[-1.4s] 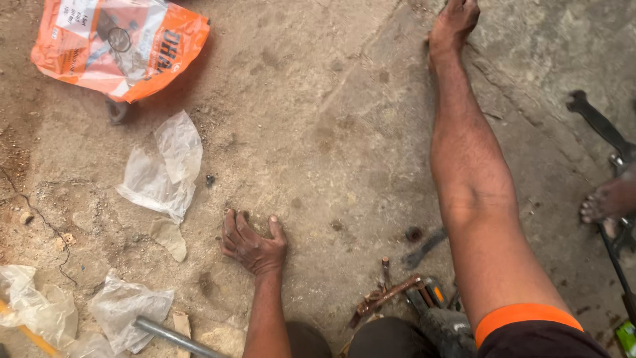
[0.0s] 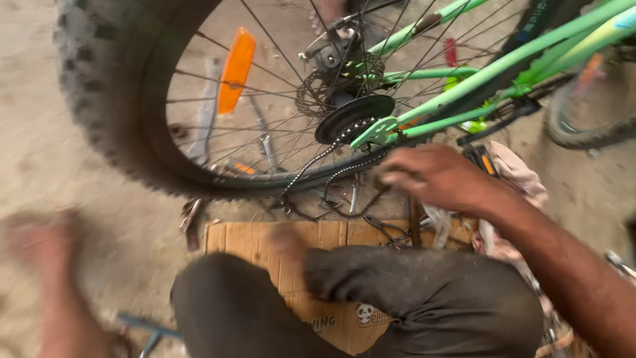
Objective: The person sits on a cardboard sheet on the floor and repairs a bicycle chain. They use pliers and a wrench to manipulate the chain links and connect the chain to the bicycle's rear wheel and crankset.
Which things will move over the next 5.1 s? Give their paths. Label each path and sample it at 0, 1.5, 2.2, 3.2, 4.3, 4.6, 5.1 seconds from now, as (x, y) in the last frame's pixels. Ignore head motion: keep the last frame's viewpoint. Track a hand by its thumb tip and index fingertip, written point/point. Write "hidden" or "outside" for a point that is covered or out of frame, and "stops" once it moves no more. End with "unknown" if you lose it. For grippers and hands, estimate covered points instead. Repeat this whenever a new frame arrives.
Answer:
bicycle chain: (333, 184) (333, 184) (333, 184) (333, 184) (333, 184) (333, 184) (324, 175)
right hand: (385, 185)/(382, 179) (99, 203)/(110, 221) outside outside (394, 218)/(391, 208) (415, 253)/(415, 259) (366, 228)/(370, 230)

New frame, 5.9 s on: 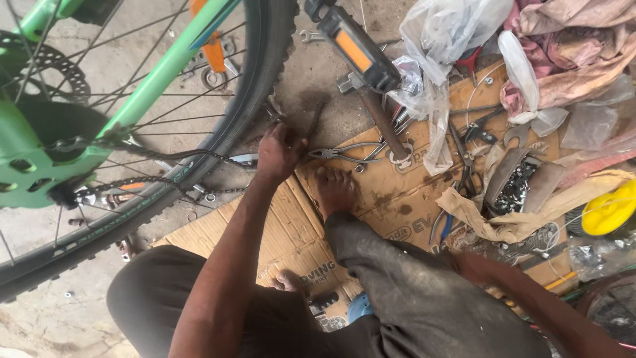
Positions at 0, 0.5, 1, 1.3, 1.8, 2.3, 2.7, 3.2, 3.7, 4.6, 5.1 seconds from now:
left hand: (304, 140)/(292, 132) (304, 139)/(293, 131) (316, 136)/(299, 124) (315, 132)/(301, 123) (306, 115)/(298, 114) (305, 117)/(297, 119) stops
right hand: (393, 232)/(393, 230) (324, 161)/(325, 154) (348, 189)/(342, 177) (321, 96)/(308, 97) (309, 106)/(313, 101) (315, 109)/(320, 105) (333, 108)/(323, 106) (361, 106)/(360, 100) (336, 118)/(339, 112) (300, 98)/(297, 97) (302, 101)/(298, 94)

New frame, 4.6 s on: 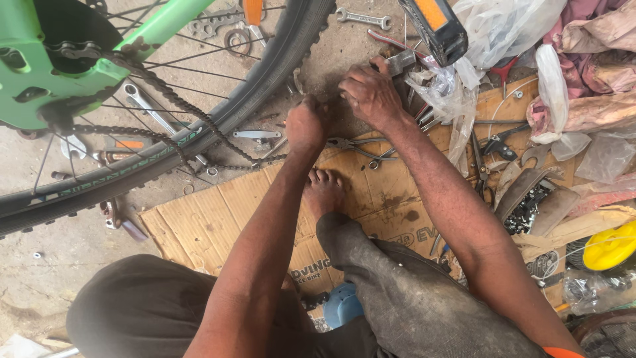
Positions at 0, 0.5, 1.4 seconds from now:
hammer with wooden handle: (402, 80) (402, 80) (357, 111)
right hand: (327, 80)/(324, 77) (328, 83)/(325, 74) (351, 116)/(361, 83)

